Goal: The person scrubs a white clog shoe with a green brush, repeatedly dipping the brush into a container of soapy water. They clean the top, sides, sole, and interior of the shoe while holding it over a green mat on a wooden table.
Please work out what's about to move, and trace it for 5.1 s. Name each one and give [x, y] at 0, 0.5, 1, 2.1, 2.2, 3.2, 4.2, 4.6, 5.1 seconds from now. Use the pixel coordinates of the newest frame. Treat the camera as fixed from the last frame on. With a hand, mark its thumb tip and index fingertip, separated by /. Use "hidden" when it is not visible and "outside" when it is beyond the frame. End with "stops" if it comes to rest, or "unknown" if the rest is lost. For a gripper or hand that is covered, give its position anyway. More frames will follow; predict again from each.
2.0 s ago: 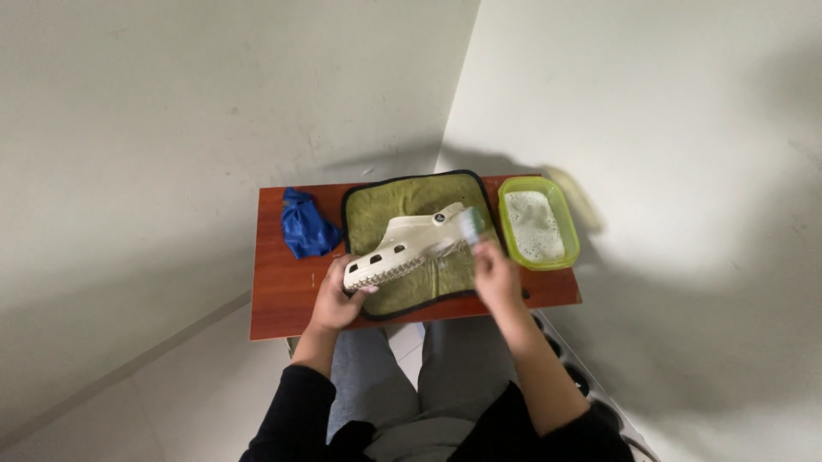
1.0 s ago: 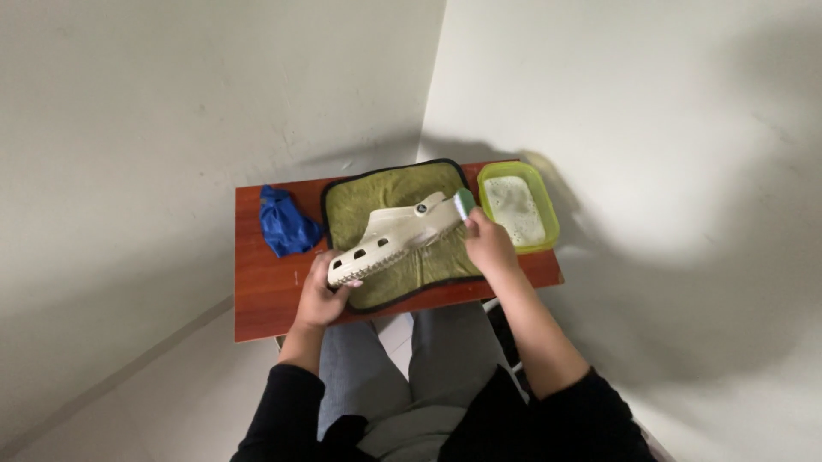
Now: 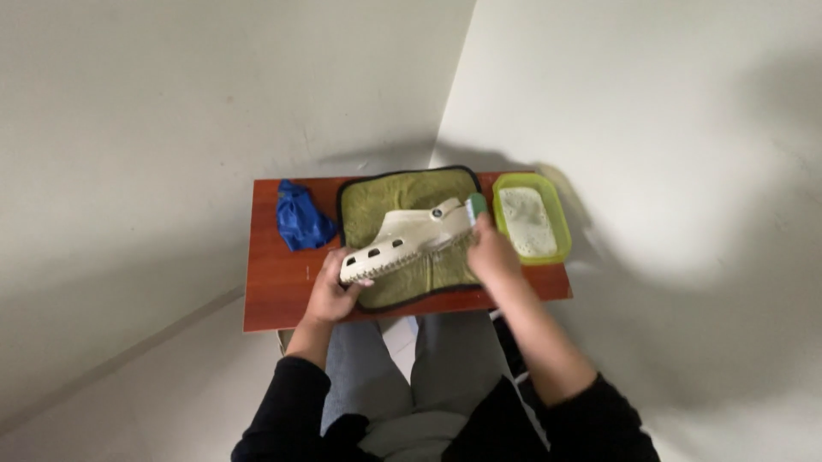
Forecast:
green scrub brush: [478, 214] [390, 253] [435, 225] [433, 246] [469, 227] [462, 226] [440, 237] [432, 252] [449, 236]
right hand: [473, 243]/[472, 224] [396, 290]/[385, 261] [433, 258]/[430, 234] [437, 273]/[432, 267] [467, 255]/[462, 249] [461, 247]/[460, 242] [438, 267]/[437, 259] [437, 278]/[435, 262] [454, 257]/[454, 243]

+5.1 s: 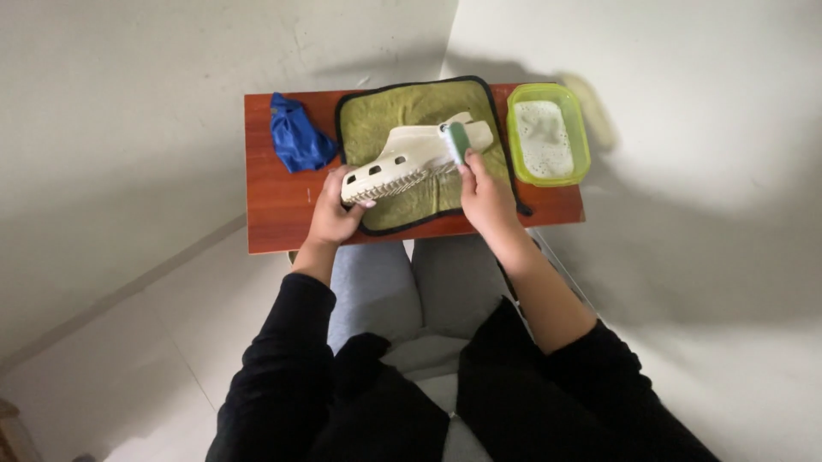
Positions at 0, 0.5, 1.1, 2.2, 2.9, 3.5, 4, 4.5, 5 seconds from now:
white clog shoe: [414, 157] [411, 157] [409, 168] [410, 163] [409, 166] [414, 170] [413, 174] [415, 177] [416, 166]
green scrub brush: [459, 148] [420, 179] [432, 168] [409, 182] [463, 155] [483, 143] [473, 153] [448, 164] [415, 191]
left hand: [373, 201]/[356, 168] [371, 203]/[355, 172] [369, 210]/[354, 178] [367, 211]/[350, 178] [370, 210]/[349, 178] [372, 211]/[352, 182] [371, 215]/[353, 185] [369, 209]/[365, 191] [367, 211]/[373, 199]
right hand: [463, 171]/[463, 155] [430, 206]/[424, 185] [432, 197]/[431, 178] [416, 207]/[410, 191] [470, 187]/[466, 171] [483, 161]/[481, 159] [476, 178]/[470, 164] [454, 191]/[452, 187] [429, 221]/[421, 214]

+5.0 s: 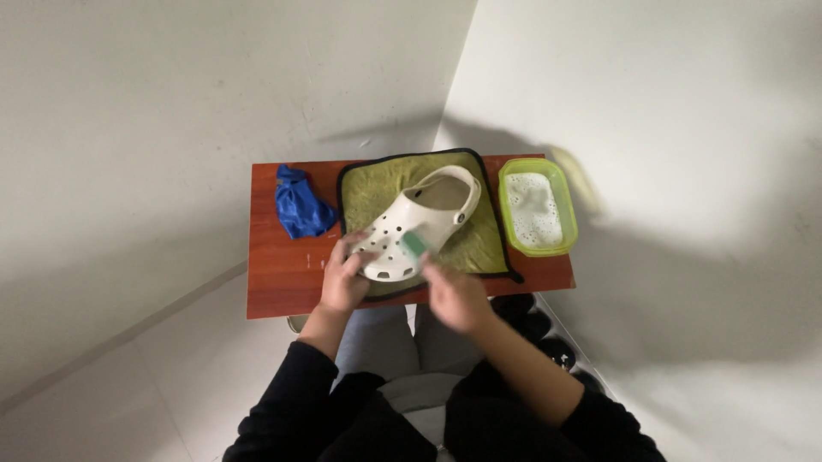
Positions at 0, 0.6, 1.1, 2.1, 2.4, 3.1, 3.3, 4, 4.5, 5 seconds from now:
green scrub brush: [416, 249] [397, 262] [443, 218] [440, 201] [428, 199] [404, 233] [439, 209] [420, 235] [517, 211] [541, 225]
left hand: [369, 266]/[376, 257] [368, 259]/[371, 254] [367, 259]/[373, 252] [377, 258]/[395, 252] [378, 256]/[397, 253] [372, 253]/[390, 251] [373, 255]/[390, 252] [364, 248]/[373, 247] [364, 288]/[371, 266] [483, 224]/[459, 203]
right hand: [430, 277]/[422, 271] [418, 298]/[403, 286] [453, 245]/[443, 230] [447, 233]/[439, 224] [438, 230]/[427, 225] [420, 261]/[409, 254] [442, 244]/[436, 233] [429, 267]/[421, 259] [520, 225]/[519, 224] [546, 235]/[541, 236]

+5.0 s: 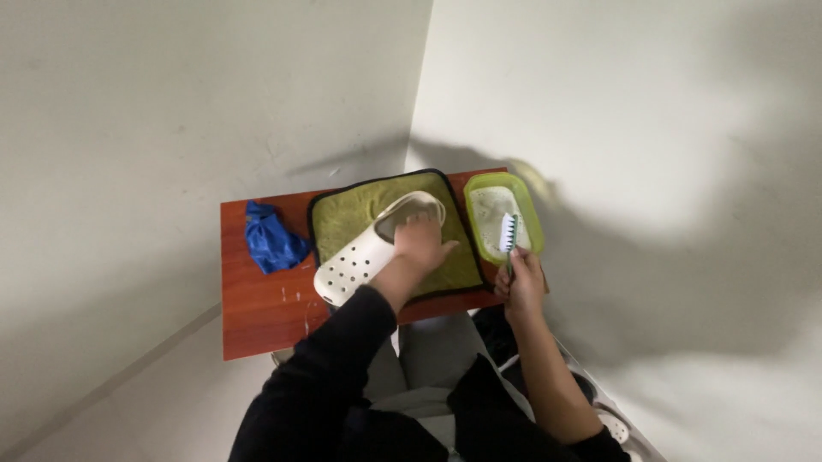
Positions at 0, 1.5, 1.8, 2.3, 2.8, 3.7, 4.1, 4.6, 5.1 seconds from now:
white clog shoe: [376, 248] [371, 271] [367, 271] [365, 268] [367, 267] [362, 272] stops
green scrub brush: [510, 240] [492, 220] [479, 226] [502, 212] [517, 202] [403, 260] [400, 255] [396, 249] [380, 251]
left hand: [455, 244]/[430, 225] [338, 295]/[298, 263] [337, 320]/[280, 263] [336, 312]/[297, 261] [335, 298]/[303, 260] [336, 307]/[309, 268] [340, 296]/[290, 255] stops
right hand: [515, 250]/[512, 251] [489, 240]/[493, 235] [488, 246]/[488, 243] [510, 234]/[512, 228] [522, 224]/[525, 217] [423, 268]/[422, 259] [420, 259]/[427, 254] [413, 253]/[418, 247] [386, 249]/[394, 247]

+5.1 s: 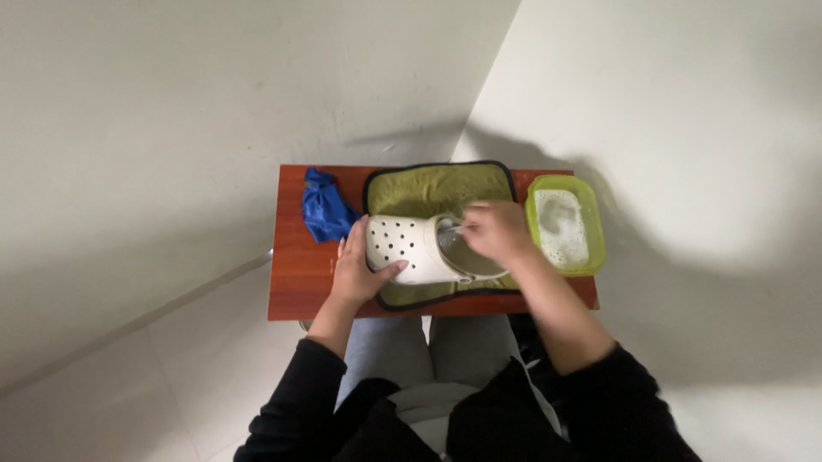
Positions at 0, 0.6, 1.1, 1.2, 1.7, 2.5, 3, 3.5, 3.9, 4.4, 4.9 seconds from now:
green scrub brush: [452, 231] [457, 232] [472, 225] [459, 230] [449, 241] [445, 240] [447, 245] [464, 250] [468, 257] [451, 267] [525, 237]
left hand: [404, 268]/[367, 216] [404, 271]/[366, 218] [407, 273]/[368, 219] [407, 273]/[367, 220] [405, 271]/[366, 219] [406, 269]/[364, 218] [405, 276]/[373, 222] [406, 277]/[386, 226] stops
right hand: [458, 230]/[467, 230] [470, 236]/[474, 239] [495, 223]/[501, 225] [471, 223]/[478, 227] [453, 235]/[461, 237] [442, 245]/[445, 248] [447, 258]/[450, 257] [474, 235]/[487, 243] [490, 235]/[507, 254] [461, 250]/[468, 265] [531, 253]/[551, 247]

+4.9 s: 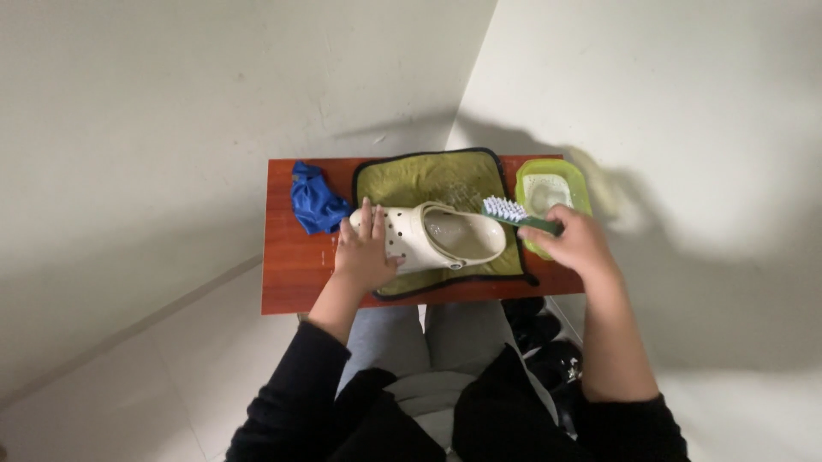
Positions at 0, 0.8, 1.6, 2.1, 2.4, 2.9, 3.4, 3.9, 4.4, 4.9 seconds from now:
green scrub brush: [519, 217] [443, 222] [442, 227] [449, 224] [434, 231] [450, 231] [468, 248] [473, 249] [472, 243] [481, 241]
right hand: [525, 232]/[546, 226] [449, 232]/[455, 232] [446, 238]/[450, 236] [468, 238]/[474, 241] [444, 232]/[444, 235] [468, 240]/[473, 246] [495, 256]/[498, 254] [501, 247]/[507, 252] [498, 239]/[509, 233] [500, 248]/[506, 252]

